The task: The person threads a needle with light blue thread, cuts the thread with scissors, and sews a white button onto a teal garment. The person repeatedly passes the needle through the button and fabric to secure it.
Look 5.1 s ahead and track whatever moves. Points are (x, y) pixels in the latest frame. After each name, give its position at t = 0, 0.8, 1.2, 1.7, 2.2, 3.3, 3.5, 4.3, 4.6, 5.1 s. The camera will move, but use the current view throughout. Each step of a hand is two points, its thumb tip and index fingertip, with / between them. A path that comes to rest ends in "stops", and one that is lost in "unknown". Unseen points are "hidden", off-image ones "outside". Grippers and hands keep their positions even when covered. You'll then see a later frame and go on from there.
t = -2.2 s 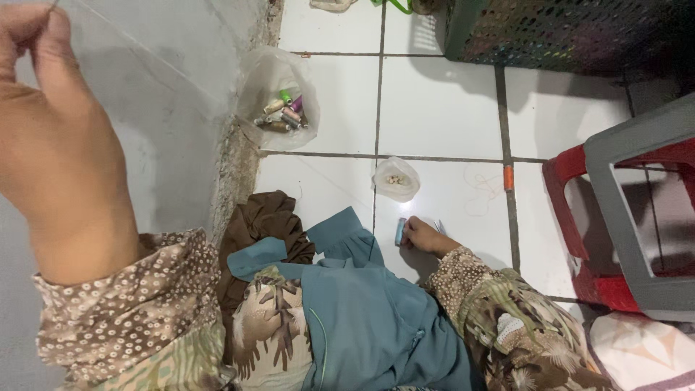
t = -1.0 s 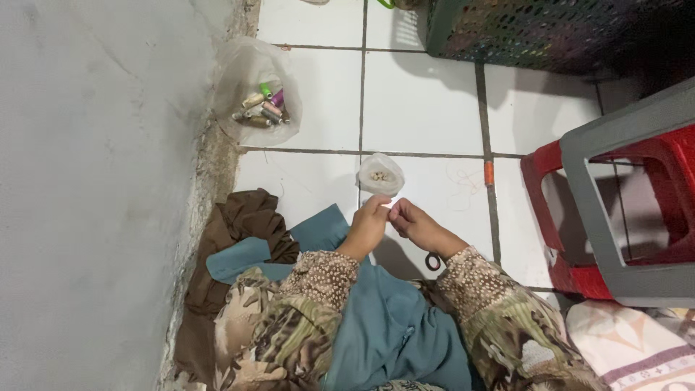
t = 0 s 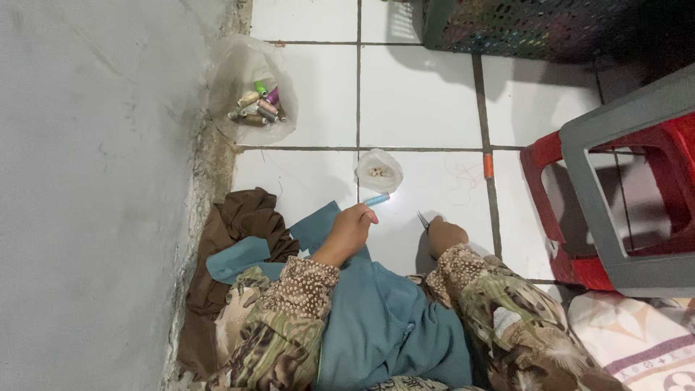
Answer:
light blue thread spool: (376, 200) (376, 200) (376, 200) (422, 173) (458, 151) (473, 164) stops
black-handled scissors: (427, 226) (391, 235) (399, 233) (419, 247) stops
left hand: (370, 212)/(374, 219) (366, 204)/(368, 211) (362, 206)/(365, 214) (363, 201)/(368, 210) (370, 201)/(378, 207) (370, 209)/(384, 216) (374, 218)/(388, 224) (395, 267)/(408, 277) (400, 277)/(409, 289) (399, 275)/(401, 283)
right hand: (436, 241)/(442, 228) (389, 234)/(386, 258) (387, 249)/(403, 249) (382, 216)/(377, 212) (450, 162)/(459, 156) (476, 338)/(469, 323) outside/(531, 381) (405, 276)/(390, 254) (410, 277)/(396, 258) (407, 265)/(414, 270)

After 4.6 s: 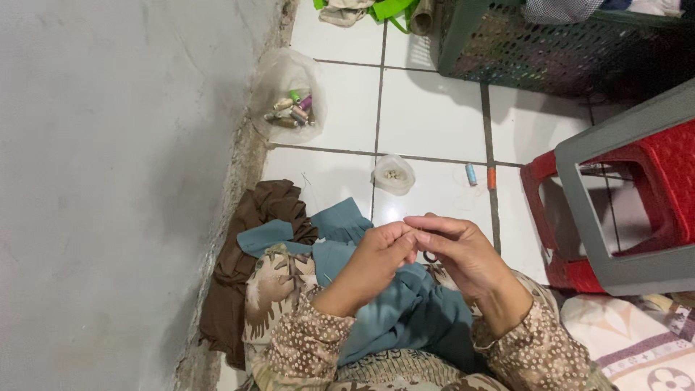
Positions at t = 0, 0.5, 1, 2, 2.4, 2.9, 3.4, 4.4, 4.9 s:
left hand: (414, 237)/(421, 248) (414, 235)/(415, 243) (405, 223)/(412, 230) (419, 227)/(422, 236) (413, 218)/(419, 224) (416, 220)/(418, 227) (407, 205)/(403, 207) (409, 208)/(409, 209) (398, 205)/(394, 203)
right hand: (423, 237)/(411, 223) (420, 228)/(426, 233) (444, 212)/(421, 204) (433, 219)/(426, 217) (447, 217)/(424, 210) (424, 217)/(417, 213) (420, 220)/(421, 221) (419, 209)/(438, 212) (425, 221)/(429, 215)

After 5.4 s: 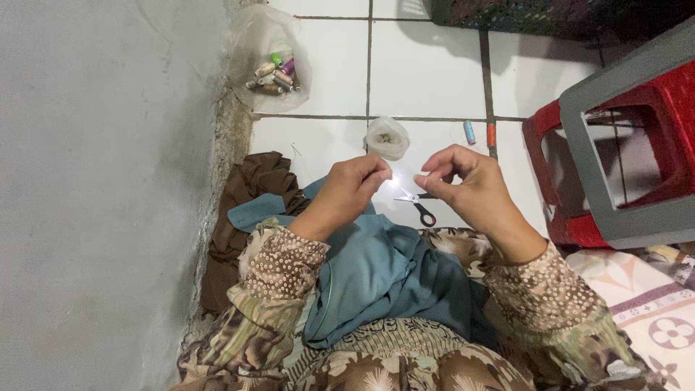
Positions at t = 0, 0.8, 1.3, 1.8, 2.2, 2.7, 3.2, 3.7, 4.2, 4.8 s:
needle with light blue thread: (406, 176) hidden hidden hidden hidden hidden hidden (419, 182) (405, 177) hidden
left hand: (386, 175)/(384, 175) (336, 165)/(337, 168) (391, 192)/(386, 191) (328, 183)/(324, 184) (327, 197)/(323, 193) (384, 230)/(384, 227) (334, 199)/(336, 192) (309, 184)/(308, 185) (337, 170)/(330, 167) (377, 174)/(385, 162)
right hand: (419, 180)/(425, 173) (491, 169)/(496, 166) (397, 175)/(389, 183) (461, 186)/(460, 191) (453, 191)/(460, 199) (384, 192)/(365, 203) (391, 218)/(383, 232) (433, 173)/(424, 184) (409, 174)/(409, 182) (402, 184)/(394, 172)

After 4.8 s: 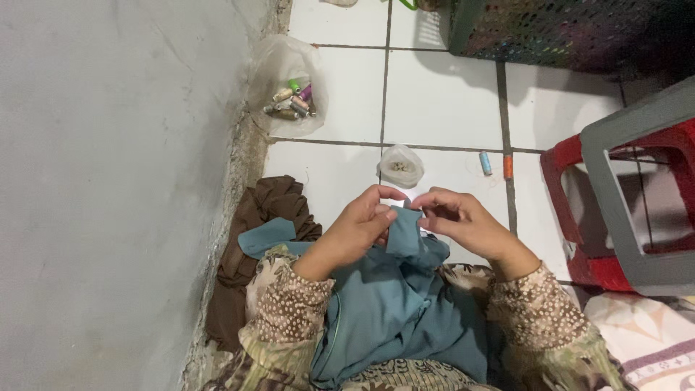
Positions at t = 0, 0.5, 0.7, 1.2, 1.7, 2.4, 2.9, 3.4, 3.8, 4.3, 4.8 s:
teal garment: (391, 299) (391, 304) (391, 302) (392, 302) (391, 305) (398, 298) (395, 293) (404, 295) (406, 296) (408, 293) (399, 292)
left hand: (395, 213)/(403, 200) (395, 229)/(395, 208) (407, 242)/(409, 218) (422, 258)/(431, 228) (437, 292)/(465, 265) (405, 225)/(414, 197) (387, 213)/(376, 197) (394, 210)/(390, 206) (398, 217)/(405, 204) (380, 217)/(379, 206) (395, 219)/(395, 217)
right hand: (420, 224)/(412, 211) (434, 229)/(438, 229) (439, 229)/(443, 229) (440, 228)/(443, 227) (433, 228)/(435, 229) (448, 225)/(448, 225) (438, 219)/(434, 212) (418, 200)/(423, 206) (425, 197)/(420, 198) (410, 213)/(409, 208) (408, 210)/(407, 208)

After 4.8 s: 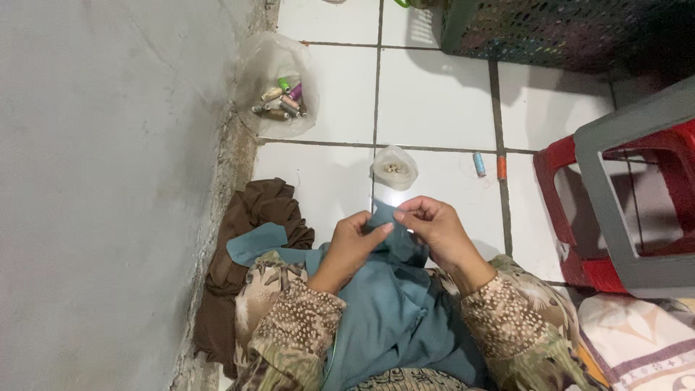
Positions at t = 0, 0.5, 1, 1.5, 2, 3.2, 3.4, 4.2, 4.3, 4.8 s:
teal garment: (393, 302) (386, 290) (379, 277) (384, 282) (405, 310) (408, 326) (412, 327) (412, 330) (413, 330) (405, 329)
white button: hidden hidden hidden (402, 176) (418, 243) (439, 272) (435, 276) (423, 283) (425, 283) (415, 280)
left hand: (389, 225)/(389, 222) (369, 214)/(373, 214) (370, 206)/(376, 209) (373, 205)/(379, 205) (398, 244)/(407, 255) (417, 274)/(423, 286) (416, 274)/(421, 287) (426, 287)/(413, 287) (426, 286)/(420, 288) (406, 274)/(417, 275)
right hand: (401, 215)/(400, 213) (403, 178)/(402, 175) (395, 171)/(395, 169) (412, 176)/(407, 175) (416, 255)/(436, 220) (434, 281)/(442, 266) (428, 286)/(438, 270) (420, 282)/(432, 276) (421, 281)/(431, 275) (415, 294)/(422, 275)

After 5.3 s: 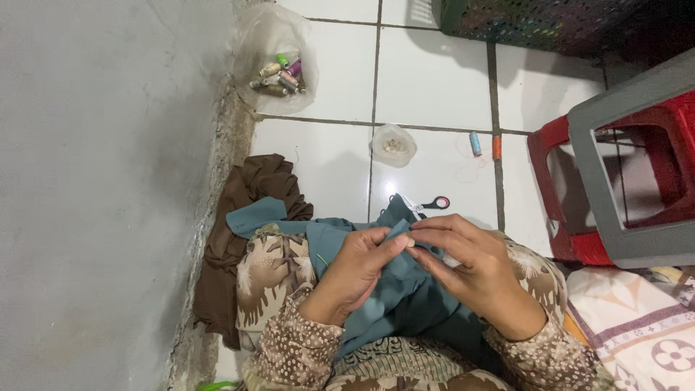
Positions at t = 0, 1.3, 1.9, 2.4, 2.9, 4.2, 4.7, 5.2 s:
white button: (409, 242) (394, 235) (396, 244) (391, 236) (388, 236) (392, 250) stops
needle with light blue thread: hidden hidden (418, 211) (405, 223) (400, 228) (413, 252) stops
left hand: (400, 240)/(411, 245) (390, 237)/(401, 231) (395, 245)/(399, 242) (388, 239)/(393, 237) (383, 237)/(385, 231) (387, 249)/(393, 239) (389, 249)/(398, 238) (389, 253)/(389, 243)
right hand: (411, 252)/(414, 233) (421, 245)/(417, 216) (432, 221)/(430, 207) (417, 227)/(411, 231) (412, 233)/(402, 234) (421, 254)/(419, 258) (421, 259)/(421, 261) (420, 261)/(420, 266)

